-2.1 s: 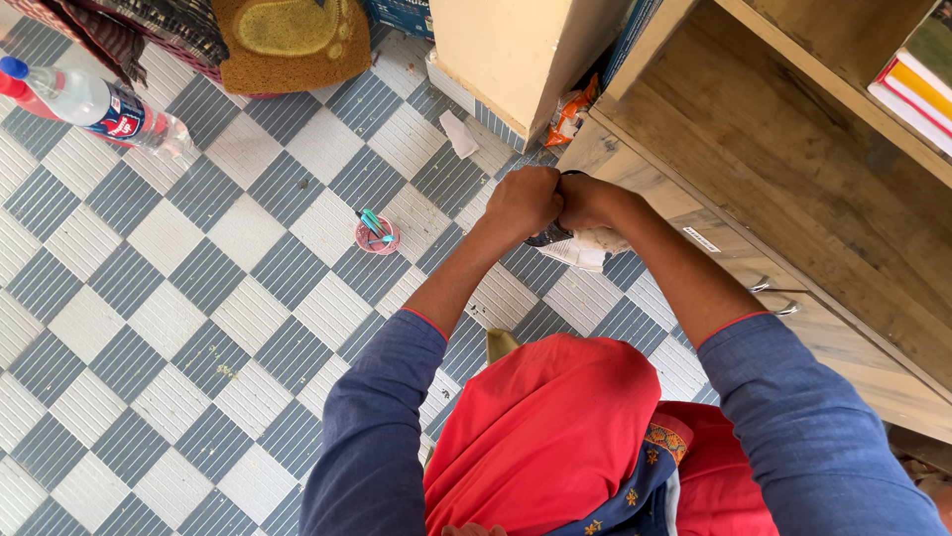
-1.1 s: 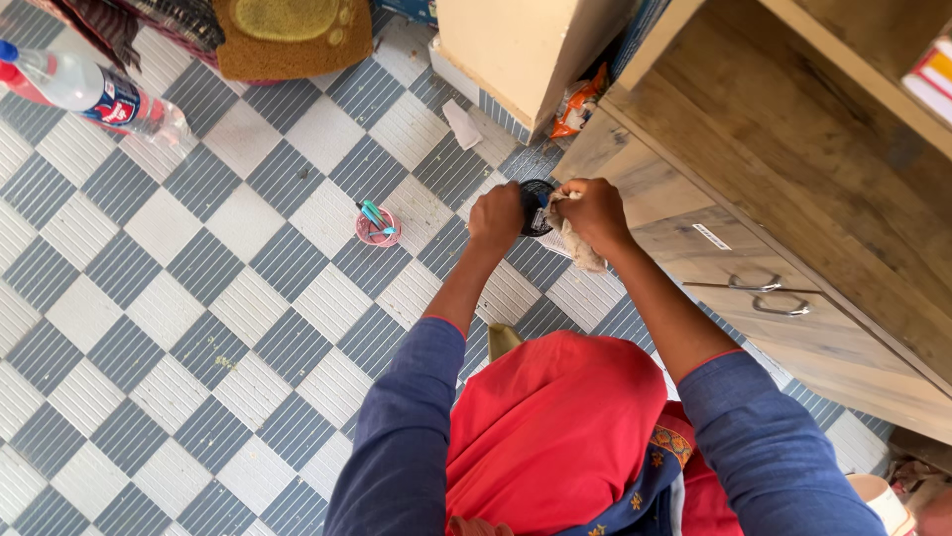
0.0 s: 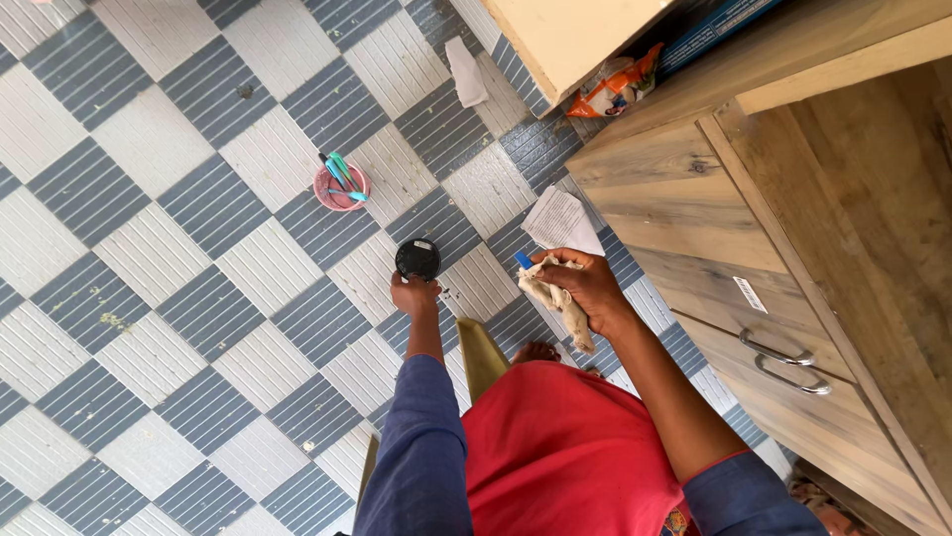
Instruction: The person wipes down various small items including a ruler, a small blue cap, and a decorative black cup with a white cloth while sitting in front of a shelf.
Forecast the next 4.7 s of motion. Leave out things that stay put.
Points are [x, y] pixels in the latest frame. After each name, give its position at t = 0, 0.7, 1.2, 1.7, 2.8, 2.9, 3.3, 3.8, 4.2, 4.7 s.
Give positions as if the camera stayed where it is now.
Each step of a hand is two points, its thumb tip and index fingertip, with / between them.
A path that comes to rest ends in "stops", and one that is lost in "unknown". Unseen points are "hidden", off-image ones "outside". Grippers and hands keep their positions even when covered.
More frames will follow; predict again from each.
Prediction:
dirty white cloth: [558, 301] [581, 291] [690, 364] outside outside outside outside outside outside outside
small blue sharpener: [524, 261] [552, 241] [686, 296] outside outside outside outside outside outside outside
left hand: [412, 275]/[401, 267] [439, 267]/[445, 264] [653, 280]/[658, 261] outside/[937, 473] outside outside outside outside outside outside
right hand: [539, 274]/[534, 262] [570, 262]/[564, 246] [699, 326]/[696, 301] outside outside outside outside outside outside outside

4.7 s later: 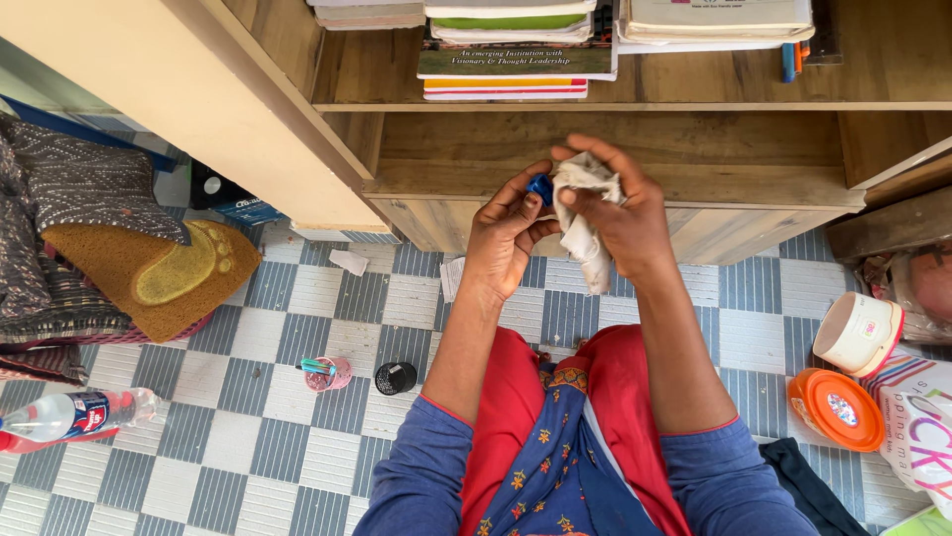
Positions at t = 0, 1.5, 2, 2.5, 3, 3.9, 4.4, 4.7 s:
dirty white cloth: [583, 220] [577, 229] [585, 232] [582, 244] [584, 244] [567, 208] [594, 232] [613, 229]
small blue sharpener: [540, 188] [541, 183] [553, 187] [545, 196] [535, 191] [537, 177] [577, 164] [600, 154]
left hand: [536, 195]/[544, 166] [536, 188]/[548, 166] [535, 202]/[554, 168] [539, 198]/[542, 178] [523, 192]/[532, 164] [534, 188]/[536, 165] [565, 173]/[565, 155] [591, 164]/[591, 141]
right hand: [563, 196]/[574, 138] [561, 202]/[576, 176] [572, 198]/[581, 170] [565, 202]/[564, 185] [572, 199]/[579, 172] [549, 204]/[563, 164] [582, 185]/[594, 163] [610, 179]/[612, 154]

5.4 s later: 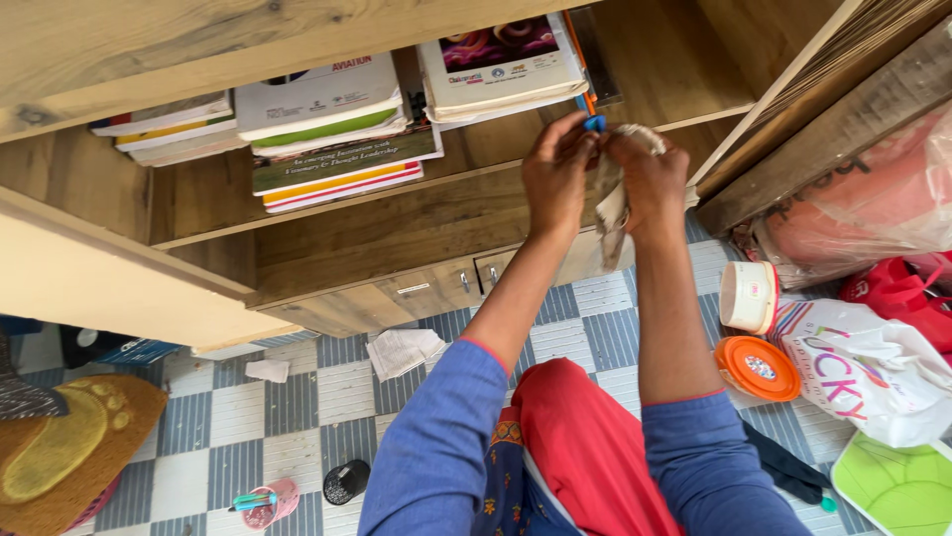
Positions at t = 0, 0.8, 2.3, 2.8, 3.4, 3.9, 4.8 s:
black mesh cup: [345, 481] [345, 481] [345, 481] [345, 481] [345, 481] [352, 490] [302, 459]
dirty white cloth: [613, 194] [673, 120] [491, 296] [331, 378] [328, 449] [348, 449] hidden
small blue sharpener: [595, 124] [640, 79] hidden hidden hidden hidden hidden
left hand: [592, 137]/[586, 111] [603, 133]/[600, 103] [449, 275]/[451, 259] [317, 354]/[312, 337] [337, 457]/[334, 454] [350, 499]/[367, 492] [321, 468]/[294, 481]
right hand: [612, 137]/[608, 132] [652, 81]/[671, 78] [446, 262]/[444, 256] [293, 389]/[296, 375] [314, 469]/[306, 469] [333, 468]/[328, 467] [325, 459]/[308, 466]

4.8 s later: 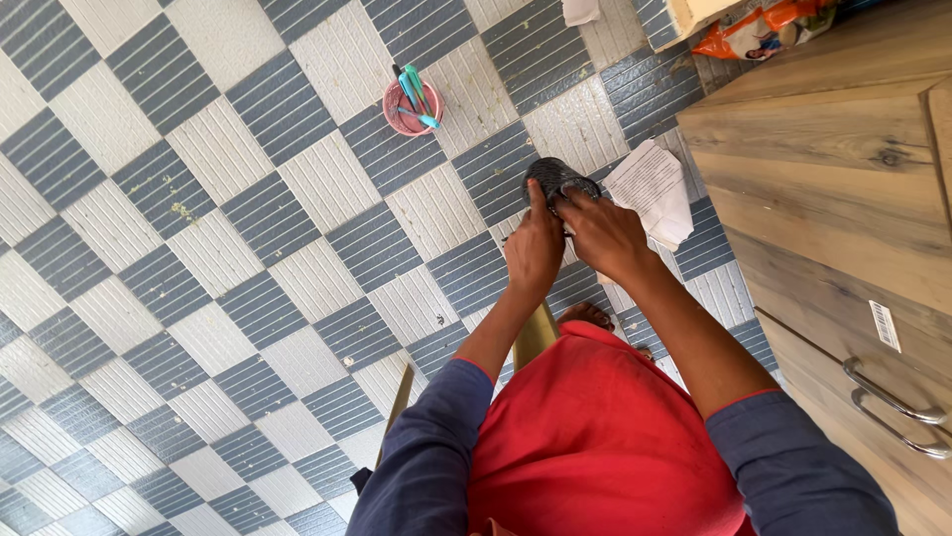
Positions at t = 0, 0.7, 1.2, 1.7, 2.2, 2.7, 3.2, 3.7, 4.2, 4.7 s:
black mesh cup: [558, 182] [581, 198] [590, 201] [596, 223] [532, 207] [505, 203] [492, 209] stops
dirty white cloth: hidden [660, 267] [668, 266] [674, 263] [618, 264] [609, 273] [645, 260] [839, 350] outside outside
white eraser with blue sleeve: hidden hidden hidden hidden hidden hidden hidden [868, 311] outside outside
left hand: [554, 217]/[528, 181] [572, 234]/[578, 188] [594, 230]/[602, 198] [584, 235]/[581, 223] [516, 214]/[513, 206] [493, 217]/[491, 204] [541, 232]/[539, 240] [835, 303]/[833, 279] outside outside
right hand: [579, 231]/[560, 205] [590, 246]/[597, 234] [590, 242]/[597, 239] [597, 252]/[599, 250] [620, 264]/[613, 236] [607, 265]/[603, 236] [632, 256]/[642, 228] [830, 327]/[884, 302] outside outside

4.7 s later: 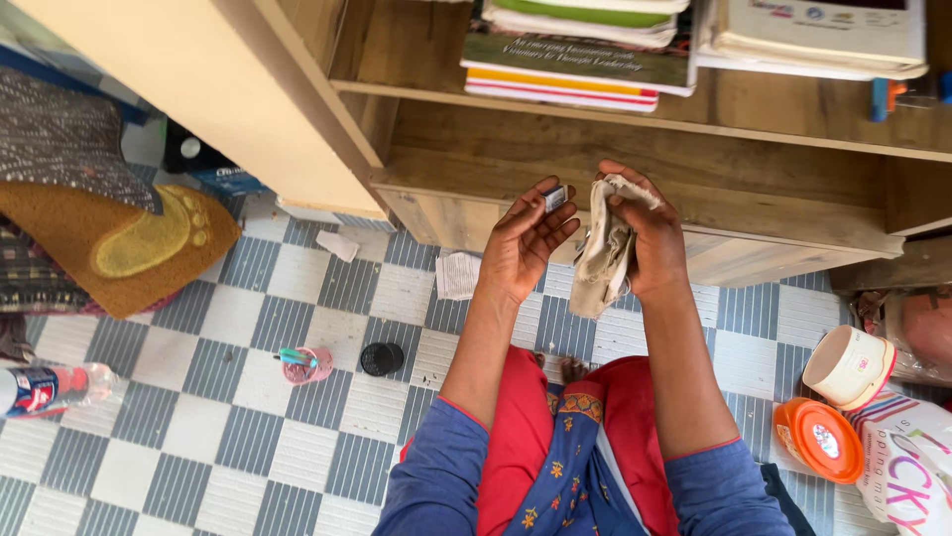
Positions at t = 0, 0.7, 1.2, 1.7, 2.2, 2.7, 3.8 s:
dirty white cloth: [602, 247] [632, 256] [653, 267] [639, 272] [637, 275] [633, 284] [637, 257]
white eraser with blue sleeve: [555, 198] [618, 212] [625, 229] [622, 229] [619, 228] [618, 235] hidden
left hand: [538, 200]/[551, 182] [610, 233]/[617, 196] [615, 249]/[627, 206] [623, 255]/[630, 204] [611, 255]/[625, 199] [622, 267]/[614, 206] [613, 260]/[616, 213]
right hand: [612, 201]/[608, 165] [632, 223]/[646, 186] [664, 212]/[661, 183] [644, 226]/[649, 193] [639, 234]/[650, 198] [647, 228]/[648, 209] [623, 241]/[650, 209]

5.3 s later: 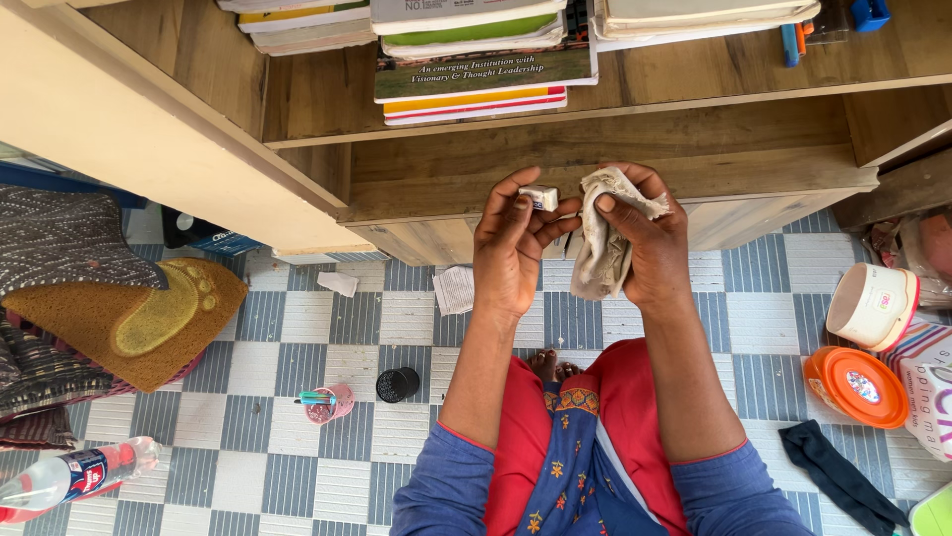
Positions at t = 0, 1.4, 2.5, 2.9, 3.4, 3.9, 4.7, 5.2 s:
dirty white cloth: [604, 235] [597, 241] [607, 248] [628, 233] [788, 184] [910, 126] [913, 76] [913, 85]
white eraser with blue sleeve: [538, 198] [568, 207] [574, 181] [610, 155] [820, 80] [921, 21] [881, 11] [890, 12]
left hand: [526, 200]/[533, 174] [566, 220]/[567, 195] [573, 197]/[564, 159] [604, 169]/[601, 131] [778, 131]/[802, 80] [887, 107]/[904, 31] [881, 96]/[883, 16] [876, 106]/[863, 27]
right hand: [602, 199]/[608, 171] [598, 202]/[598, 171] [583, 211]/[589, 192] [626, 174]/[626, 171] [835, 104]/[833, 102] [940, 28]/[925, 50] [895, 26]/[930, 23] [902, 40]/[934, 22]

